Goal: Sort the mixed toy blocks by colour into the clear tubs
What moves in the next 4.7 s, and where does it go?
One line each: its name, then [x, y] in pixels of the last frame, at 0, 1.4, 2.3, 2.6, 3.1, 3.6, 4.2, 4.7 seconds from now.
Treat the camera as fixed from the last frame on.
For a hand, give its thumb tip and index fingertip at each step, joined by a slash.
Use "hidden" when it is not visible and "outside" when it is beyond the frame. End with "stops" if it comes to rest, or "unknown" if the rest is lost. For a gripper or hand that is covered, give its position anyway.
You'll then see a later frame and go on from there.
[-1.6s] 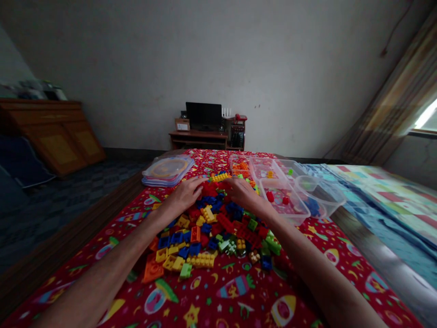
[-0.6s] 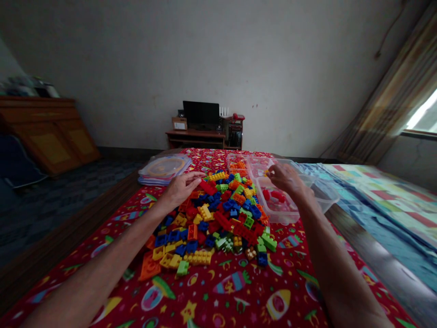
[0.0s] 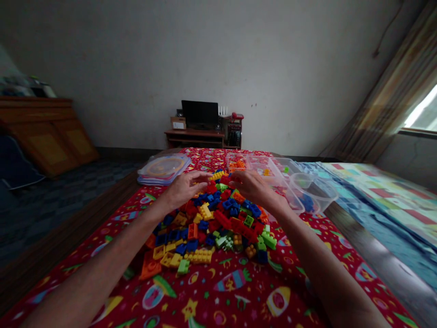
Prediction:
small red block: hidden [195, 193] [208, 186] [239, 174] [272, 194] hidden hidden hidden
small orange block: hidden hidden hidden hidden hidden [199, 191] [211, 185] [234, 148]
left hand: [211, 185]/[213, 177] [194, 197]/[200, 198] [218, 192]/[215, 175] [212, 185]/[214, 182] [196, 189]/[200, 185] [197, 196]/[205, 190] [221, 193]/[211, 171] [190, 178]/[191, 175]
right hand: [233, 183]/[233, 186] [224, 197]/[221, 198] [216, 195]/[208, 193] [243, 178]/[240, 182] [263, 176]/[260, 175] [236, 193]/[231, 190] [218, 203]/[208, 191] [240, 154]/[238, 153]

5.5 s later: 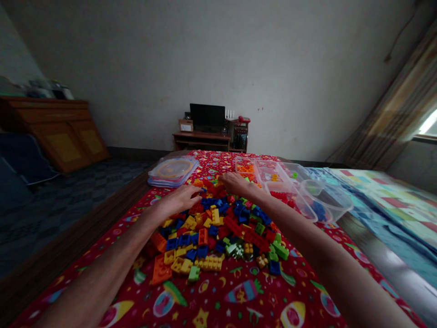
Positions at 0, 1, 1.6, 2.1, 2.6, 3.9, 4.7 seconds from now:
long yellow block: [222, 179] [273, 175] stops
red block: hidden hidden [208, 186] [221, 186] [221, 191] hidden hidden
small green block: hidden hidden hidden hidden hidden [240, 191] [261, 181]
left hand: [201, 197]/[204, 193] [199, 193]/[203, 189] [204, 199]/[211, 196] [212, 194]/[215, 185] [226, 198]/[227, 183] [222, 203]/[227, 197] [225, 201]/[226, 198]
right hand: [225, 184]/[220, 184] [275, 166]/[273, 164] [220, 197]/[214, 198] [229, 192]/[222, 189] [223, 195]/[216, 193] [236, 191]/[242, 194] [262, 184]/[260, 185]

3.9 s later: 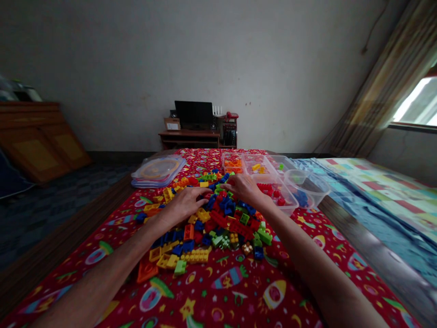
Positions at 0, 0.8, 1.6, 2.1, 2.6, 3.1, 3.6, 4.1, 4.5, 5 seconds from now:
small green block: [224, 185] [245, 174] [260, 170] [270, 168] [279, 166] [279, 166] [279, 166] [279, 166] [279, 166] hidden
small green block: hidden hidden hidden hidden hidden hidden [222, 185] [220, 189] [223, 184] [255, 172]
left hand: [207, 199]/[213, 192] [210, 196]/[212, 194] [207, 196]/[211, 192] [207, 196]/[211, 192] [200, 196]/[211, 188] [212, 189]/[216, 186] [221, 190]/[218, 189] [214, 190]/[216, 191] [209, 191]/[216, 183] [213, 191]/[219, 191]
right hand: [221, 186]/[228, 188] [246, 177]/[246, 178] [265, 166]/[266, 171] [271, 162]/[267, 166] [238, 175]/[232, 173] [230, 188]/[222, 191] [230, 182]/[232, 189] [222, 188]/[222, 188] [229, 181]/[226, 184] [261, 173]/[260, 178]

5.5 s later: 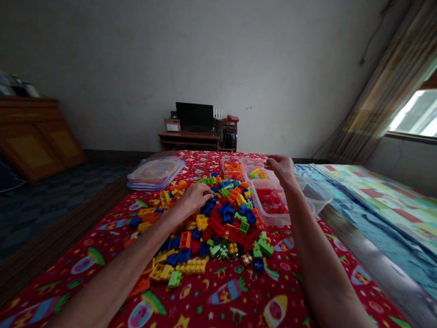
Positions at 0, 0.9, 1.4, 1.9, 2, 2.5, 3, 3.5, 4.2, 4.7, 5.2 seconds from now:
small green block: [253, 176] [250, 175] [281, 175] hidden hidden hidden hidden hidden hidden hidden hidden
small green block: hidden [206, 181] [207, 180] [211, 179] [211, 178] [232, 175] [287, 163] [285, 167] [281, 174] hidden hidden
left hand: [211, 195]/[212, 198] [207, 185]/[207, 189] [208, 185]/[207, 189] [216, 185]/[212, 188] [216, 184]/[213, 188] [213, 188]/[210, 192] [227, 218]/[234, 208] [236, 244]/[251, 235] [203, 188]/[205, 176] [196, 197]/[203, 192] [212, 181]/[211, 175]
right hand: [269, 161]/[264, 157] [246, 169]/[249, 164] [276, 154]/[278, 157] [215, 180]/[212, 180] [214, 185]/[212, 187] [234, 180]/[237, 186] [290, 167]/[290, 169] [264, 164]/[261, 170] [231, 186]/[228, 191] [231, 190]/[231, 197] [220, 193]/[219, 193]

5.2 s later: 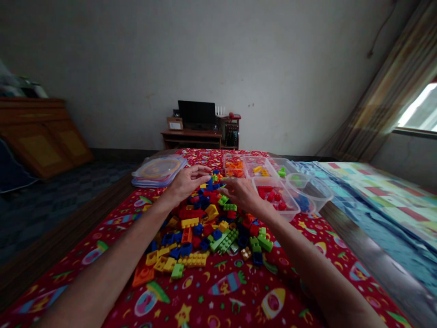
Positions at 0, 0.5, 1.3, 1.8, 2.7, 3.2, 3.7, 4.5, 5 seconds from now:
small blue block: [223, 186] [257, 162] [304, 202] hidden hidden hidden hidden hidden hidden
small blue block: hidden hidden hidden hidden [202, 193] [224, 186] [307, 173] [305, 202] hidden
small blue block: hidden hidden hidden hidden hidden hidden [209, 196] [222, 190] [274, 164]
left hand: [212, 178]/[211, 173] [214, 187]/[216, 184] [208, 202]/[212, 193] [197, 206]/[200, 199] [205, 198]/[203, 198] [223, 185]/[220, 191] [211, 199]/[210, 199] [223, 193]/[219, 194] [213, 182]/[211, 189]
right hand: [221, 190]/[220, 190] [256, 169]/[254, 165] [289, 167]/[285, 167] [269, 171]/[267, 173] [256, 180]/[254, 186] [226, 189]/[225, 187] [307, 177]/[305, 175] [223, 196]/[220, 193] [272, 167]/[276, 167]

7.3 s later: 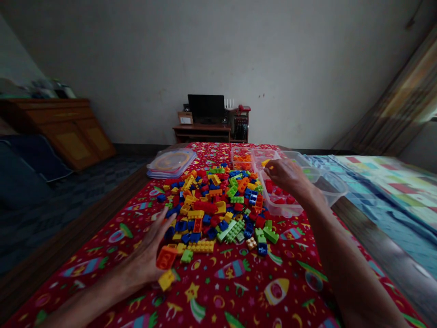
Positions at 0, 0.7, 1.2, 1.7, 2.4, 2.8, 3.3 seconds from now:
wide orange block: [166, 259] [208, 218] stops
small yellow block: [167, 280] [216, 242] stops
left hand: [179, 267]/[170, 217] [225, 189]/[220, 170] [199, 170]/[202, 166] [208, 179]/[213, 180] [217, 178]/[215, 183] [207, 184]/[209, 185] [214, 196]/[213, 194]
right hand: [268, 170]/[267, 174] [240, 191]/[238, 196] [197, 297]/[180, 301] [224, 189]/[227, 193] [218, 190]/[210, 176] [219, 191]/[219, 188] [226, 203]/[222, 198]

